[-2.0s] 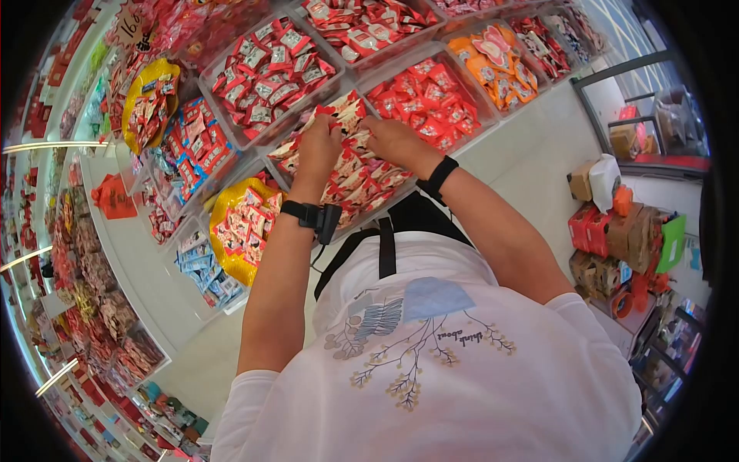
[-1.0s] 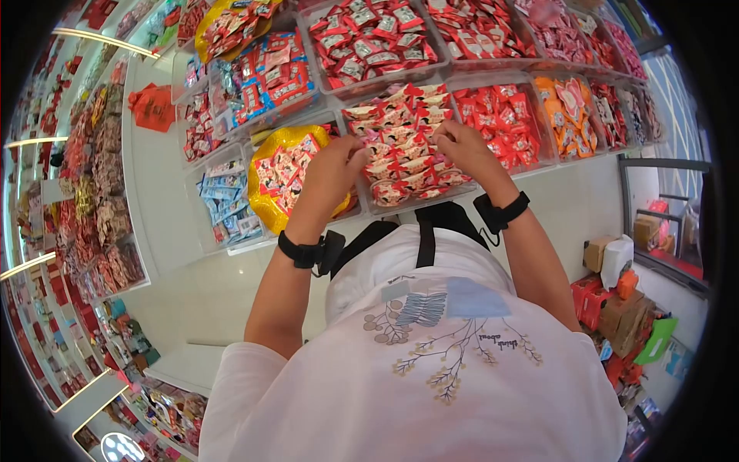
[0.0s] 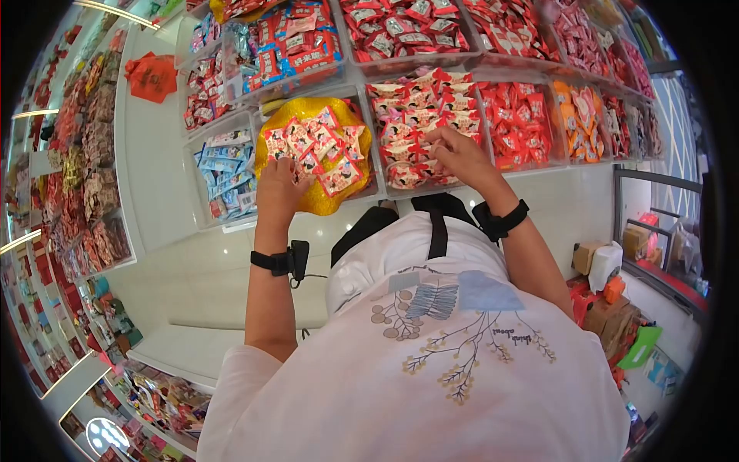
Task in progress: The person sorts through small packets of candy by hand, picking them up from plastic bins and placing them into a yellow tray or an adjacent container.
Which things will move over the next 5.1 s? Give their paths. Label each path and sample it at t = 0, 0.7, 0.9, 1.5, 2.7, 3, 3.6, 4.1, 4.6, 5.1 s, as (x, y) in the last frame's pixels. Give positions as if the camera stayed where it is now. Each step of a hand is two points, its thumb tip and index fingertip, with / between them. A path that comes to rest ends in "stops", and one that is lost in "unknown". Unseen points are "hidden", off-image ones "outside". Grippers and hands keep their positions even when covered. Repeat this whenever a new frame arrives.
red and cream candy packet: (306, 165) (303, 161) (366, 143) (395, 160) (407, 100) (405, 102) (398, 107) hidden hidden hidden
left hand: (309, 180)/(292, 166) (315, 172)/(297, 162) (370, 162)/(360, 151) (401, 170)/(393, 166) (391, 125)/(389, 112) (389, 129)/(391, 117) (393, 131)/(393, 124) (393, 127)/(393, 121) (382, 130)/(378, 124) (368, 147)/(361, 145)
right hand: (434, 150)/(427, 142) (410, 151)/(406, 150) (383, 151)/(384, 161) (403, 158)/(405, 172) (424, 112)/(426, 101) (420, 112)/(419, 102) (409, 118)/(404, 105) (407, 121)/(403, 111) (413, 117)/(407, 110) (420, 121)/(417, 114)

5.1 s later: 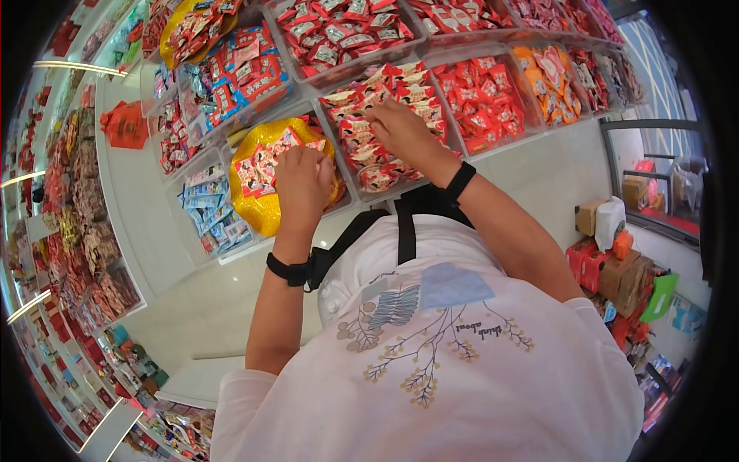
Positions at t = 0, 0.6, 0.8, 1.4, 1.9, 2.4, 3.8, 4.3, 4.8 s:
red and cream candy packet: hidden hidden hidden hidden hidden (364, 154) (335, 107) (340, 105) (346, 106)
left hand: (327, 160)/(320, 161) (281, 118)/(275, 115) (254, 136)/(250, 135) (295, 172)/(284, 150) (287, 158)/(280, 146) (360, 167)/(362, 140) (319, 111)/(316, 109) (321, 106)/(320, 101) (327, 108)/(326, 103)
right hand: (375, 122)/(372, 117) (381, 129)/(379, 122) (380, 134)/(378, 129) (383, 152)/(380, 149) (380, 159)/(380, 156) (365, 131)/(352, 136) (371, 121)/(367, 113) (373, 122)/(370, 116) (376, 122)/(373, 115)

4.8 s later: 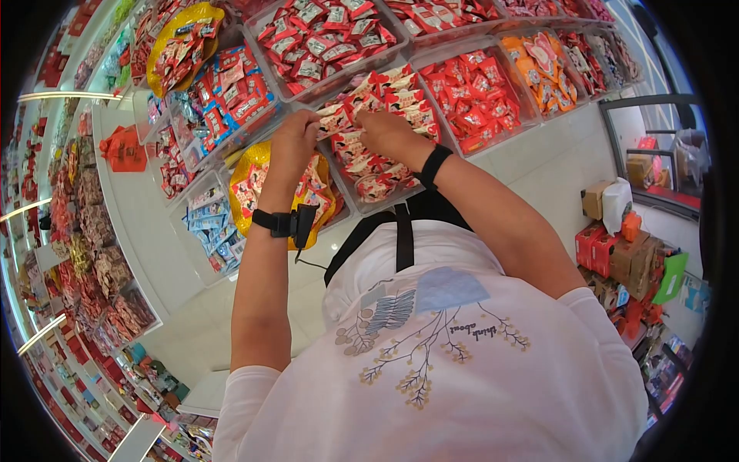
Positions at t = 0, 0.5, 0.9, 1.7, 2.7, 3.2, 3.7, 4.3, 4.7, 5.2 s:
red and cream candy packet: hidden hidden hidden hidden (252, 204) (261, 193) (271, 183) (307, 148) (358, 103) (367, 102)
left hand: (316, 124)/(314, 119) (329, 121)/(326, 116) (325, 127)/(324, 121) (327, 129)/(329, 120) (240, 173)/(236, 168) (275, 195)/(249, 171) (267, 186)/(251, 179) (286, 147)/(283, 148) (341, 107)/(339, 105) (352, 102)/(352, 102)
right hand: (367, 132)/(364, 125) (371, 130)/(367, 121) (374, 129)/(367, 118) (374, 133)/(369, 133) (385, 126)/(386, 130) (394, 135)/(394, 139) (398, 133)/(399, 129) (386, 115)/(380, 113) (387, 112)/(385, 112) (389, 114)/(389, 113)

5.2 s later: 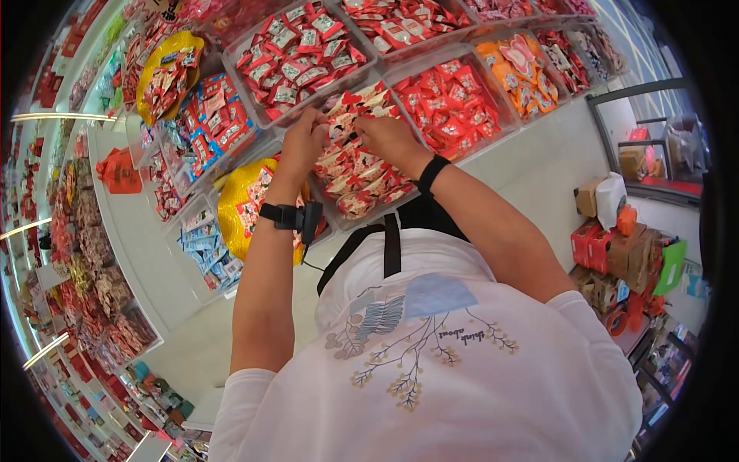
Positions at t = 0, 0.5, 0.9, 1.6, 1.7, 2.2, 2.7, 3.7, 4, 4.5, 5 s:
left hand: (326, 125)/(326, 124) (331, 129)/(329, 119) (335, 126)/(332, 118) (336, 131)/(342, 122) (336, 132)/(341, 123) (338, 134)/(341, 128) (315, 158)/(312, 148) (360, 158)/(358, 153) (366, 158)/(365, 151) (362, 151)/(362, 143) (251, 181)/(247, 178)
right hand: (364, 133)/(364, 132) (367, 135)/(365, 134) (366, 136)/(365, 135) (366, 139)/(364, 136) (365, 139)/(365, 136) (366, 136)/(364, 132) (394, 138)/(393, 137) (376, 149)/(377, 146) (375, 146)/(375, 145) (377, 146)/(377, 143) (377, 139)/(376, 137)

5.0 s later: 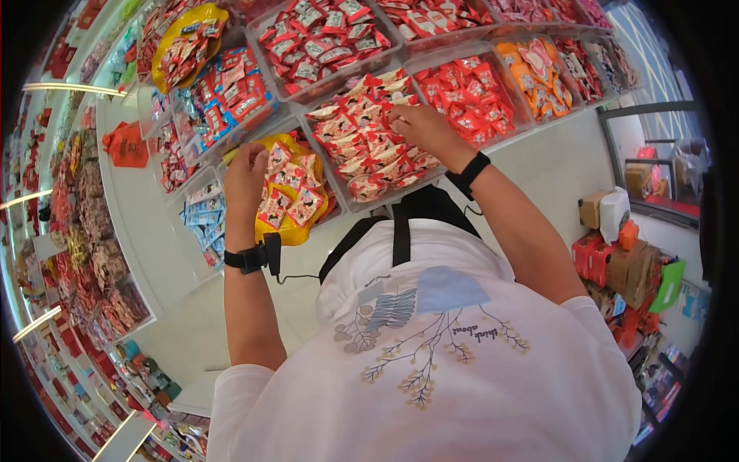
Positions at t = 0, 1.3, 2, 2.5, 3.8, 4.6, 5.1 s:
left hand: (264, 152)/(261, 150) (335, 141)/(328, 131) (369, 127)/(357, 113) (373, 134)/(368, 115) (340, 130)/(333, 117) (265, 171)/(256, 158) (269, 171)/(258, 157)
right hand: (396, 122)/(394, 121) (393, 112)/(393, 110) (398, 120)/(393, 121) (394, 136)/(391, 136) (407, 124)/(402, 120) (404, 136)/(395, 133) (415, 135)/(407, 129)

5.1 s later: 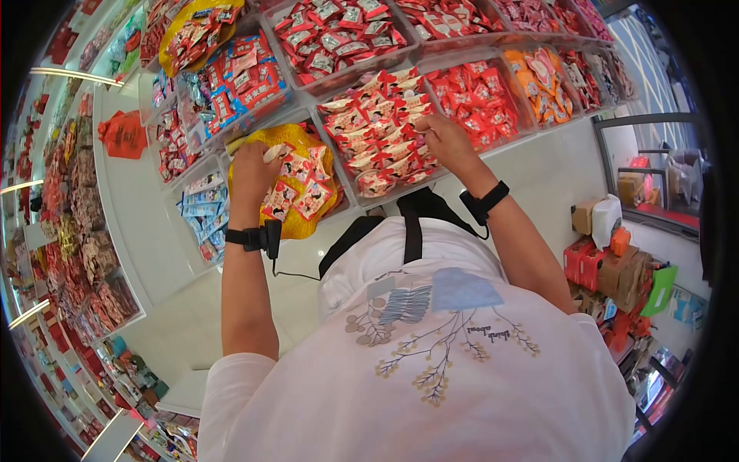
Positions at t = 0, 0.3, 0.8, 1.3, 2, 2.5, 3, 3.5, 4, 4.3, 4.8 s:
red and cream candy packet: (275, 152) (272, 125) (367, 105) (387, 117) (384, 115) (390, 120) hidden hidden hidden hidden hidden
left hand: (276, 161)/(265, 146) (279, 135)/(269, 128) (375, 113)/(367, 106) (377, 126)/(375, 105) (377, 119)/(370, 110) (385, 122)/(379, 114) (384, 126)/(380, 118) (381, 126)/(383, 122) (390, 128)/(389, 116) (390, 127)/(392, 120) (395, 129)/(393, 119)
right hand: (427, 132)/(420, 127) (400, 128)/(396, 121) (374, 126)/(371, 118) (385, 128)/(382, 110) (405, 131)/(396, 127) (409, 132)/(401, 132) (411, 135)/(405, 132) (412, 136)/(406, 133) (429, 114)/(426, 109) (433, 117)/(429, 112) (437, 116)/(436, 115)

